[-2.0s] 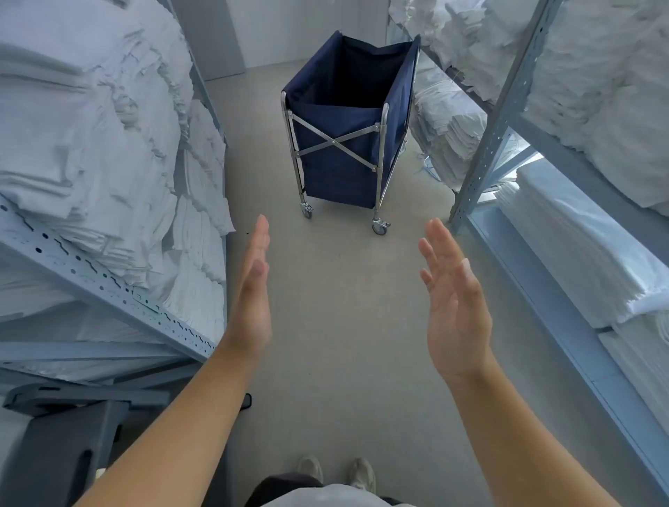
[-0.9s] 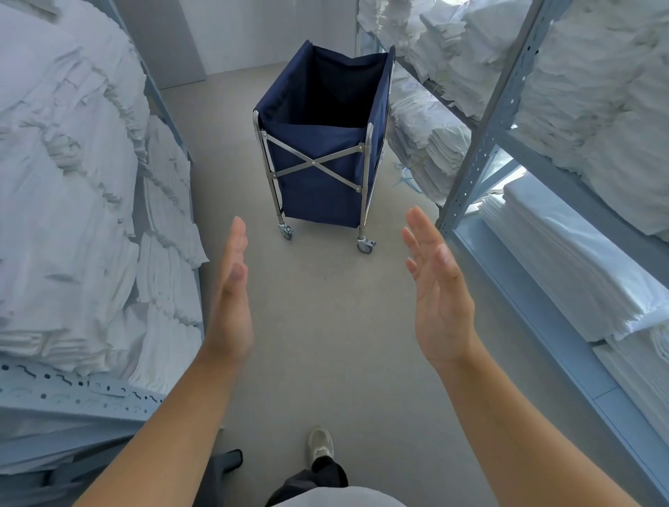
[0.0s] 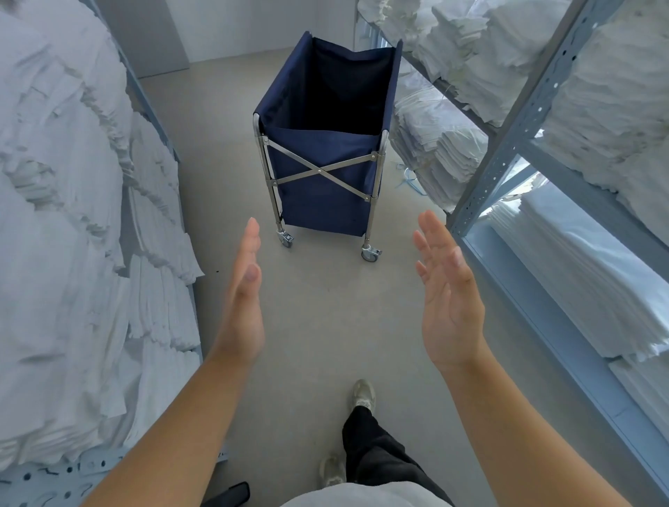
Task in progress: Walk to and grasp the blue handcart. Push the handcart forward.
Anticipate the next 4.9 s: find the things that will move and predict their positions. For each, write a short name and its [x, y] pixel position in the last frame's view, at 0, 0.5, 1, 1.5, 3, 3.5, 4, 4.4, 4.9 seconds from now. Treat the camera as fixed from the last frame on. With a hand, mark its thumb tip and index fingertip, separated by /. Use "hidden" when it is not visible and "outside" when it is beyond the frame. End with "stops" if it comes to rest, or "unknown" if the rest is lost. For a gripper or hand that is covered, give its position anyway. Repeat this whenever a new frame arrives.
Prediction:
blue fabric handcart: [329, 140] [329, 140] [329, 140] [329, 140] [329, 140] [329, 140] [329, 140] [338, 130] [338, 128]
left hand: [257, 260]/[258, 220] [275, 187]/[270, 165] [310, 131]/[294, 124] [301, 97]/[290, 97] [267, 37]/[267, 44] [299, 24]/[290, 25] [303, 103]/[292, 92] [282, 122]/[273, 106] [280, 124]/[272, 109]
right hand: [447, 246]/[422, 210] [420, 169]/[401, 153] [426, 117]/[406, 106] [401, 88]/[387, 79] [341, 30]/[339, 30] [355, 18]/[357, 13] [361, 103]/[377, 103] [366, 119]/[383, 117] [364, 117]/[381, 121]

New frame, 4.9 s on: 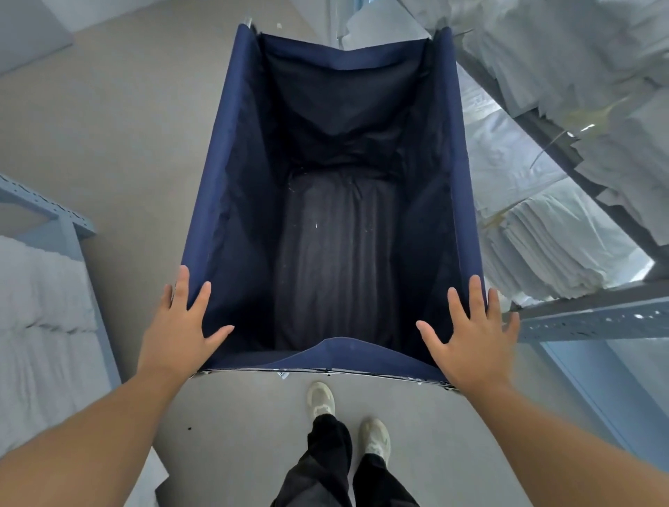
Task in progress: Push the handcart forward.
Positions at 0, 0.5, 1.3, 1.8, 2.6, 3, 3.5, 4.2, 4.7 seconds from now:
blue fabric handcart: [337, 214] [326, 223] [301, 255] [282, 256] [274, 240] [269, 229] [261, 208] [242, 174] [230, 145]
left hand: [230, 329]/[204, 288] [207, 342]/[178, 298] [179, 415]/[143, 373] [169, 425]/[132, 395] [178, 382]/[136, 343] [172, 357]/[134, 323] [163, 319]/[128, 292] [146, 255]/[110, 233] [147, 208]/[106, 186]
right hand: [423, 320]/[452, 295] [405, 342]/[433, 314] [387, 391]/[413, 351] [378, 378]/[402, 335] [366, 335]/[390, 294] [359, 313]/[384, 276] [342, 276]/[367, 241] [312, 213]/[334, 181] [294, 161]/[316, 134]

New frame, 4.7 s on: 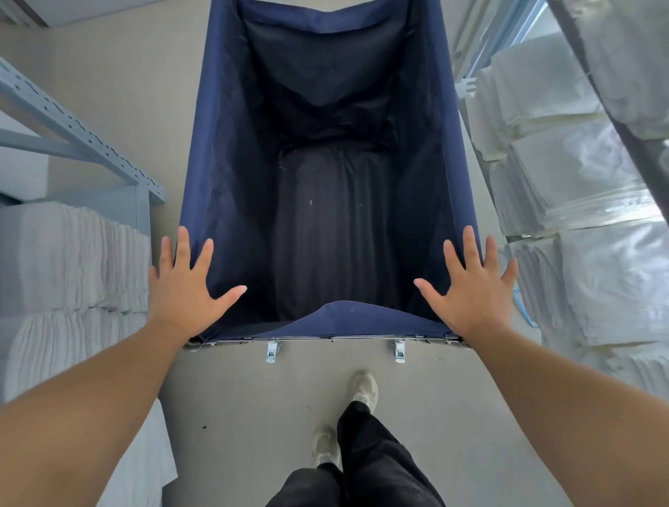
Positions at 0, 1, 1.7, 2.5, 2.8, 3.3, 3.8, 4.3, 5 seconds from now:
blue fabric handcart: [330, 183] [317, 93] [301, 25] outside outside outside outside outside outside
left hand: [243, 281]/[206, 238] [239, 180]/[205, 147] [234, 100]/[204, 78] [238, 56]/[207, 35] [235, 39]/[204, 19] [226, 6]/outside outside outside outside
right hand: [421, 277]/[452, 242] [400, 170]/[428, 146] [381, 95]/[408, 75] [376, 36]/[400, 29] [370, 22]/[393, 11] outside outside outside outside

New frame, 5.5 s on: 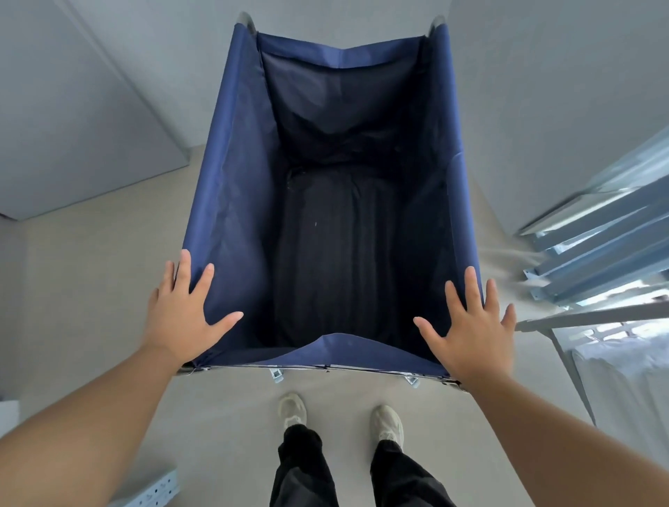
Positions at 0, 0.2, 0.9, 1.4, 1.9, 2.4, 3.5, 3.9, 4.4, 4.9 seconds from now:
blue fabric handcart: [337, 212] [324, 197] [289, 163] [285, 136] [284, 111] [275, 94] [252, 57] [261, 42] [283, 29] [295, 10]
left hand: [237, 313]/[207, 270] [226, 291]/[199, 249] [193, 233]/[175, 193] [183, 210]/[169, 169] [183, 174]/[173, 140] [173, 145]/[169, 118] [163, 94]/[169, 63] [167, 65]/[179, 49] [190, 46]/[203, 31] [209, 21]/[224, 9]
right hand: [420, 317]/[452, 287] [403, 302]/[437, 276] [350, 263]/[389, 244] [329, 238]/[369, 224] [319, 210]/[360, 201] [301, 194]/[342, 188] [261, 150]/[301, 152] [259, 137]/[301, 143] [266, 119]/[307, 125] [273, 97]/[311, 105]

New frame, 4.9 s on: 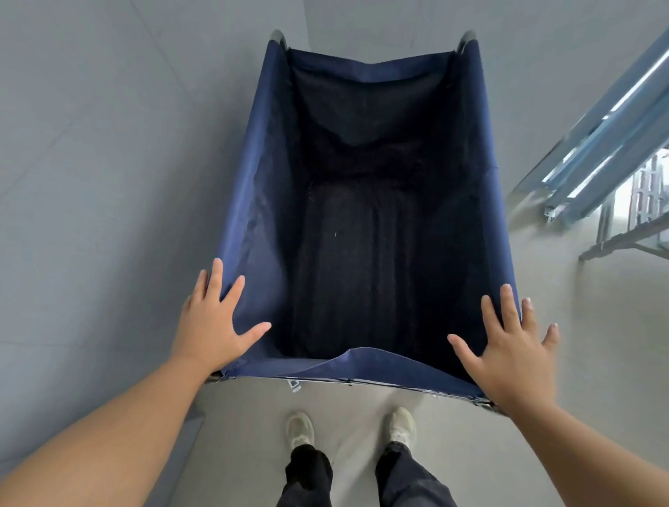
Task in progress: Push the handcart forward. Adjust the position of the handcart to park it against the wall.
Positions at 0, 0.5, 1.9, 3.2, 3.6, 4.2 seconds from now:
blue fabric handcart: [362, 227] [341, 201] [341, 147] [330, 127] [317, 115] [297, 88]
left hand: [267, 323]/[239, 284] [246, 278]/[228, 239] [241, 209]/[226, 176] [234, 183]/[223, 156] [233, 179]/[225, 153] [223, 180]/[218, 160]
right hand: [454, 337]/[487, 304] [420, 307]/[460, 281] [392, 246]/[431, 230] [378, 225]/[416, 216] [311, 188]/[345, 174] [215, 71]/[232, 53]

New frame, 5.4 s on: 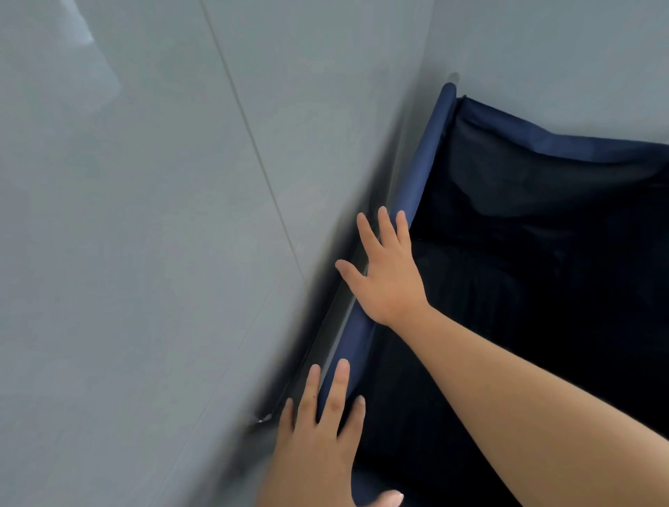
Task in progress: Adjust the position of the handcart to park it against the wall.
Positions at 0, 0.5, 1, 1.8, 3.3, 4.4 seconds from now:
blue fabric handcart: [512, 319] [510, 328] [515, 356] [580, 497] [568, 444] [595, 452]
left hand: [376, 499]/[347, 424] [396, 500]/[351, 427] [396, 487]/[357, 396] outside/[337, 421] [375, 506]/[351, 397] outside/[366, 415]
right hand: [340, 256]/[363, 211] [342, 259]/[365, 217] [343, 270]/[374, 227] outside outside outside

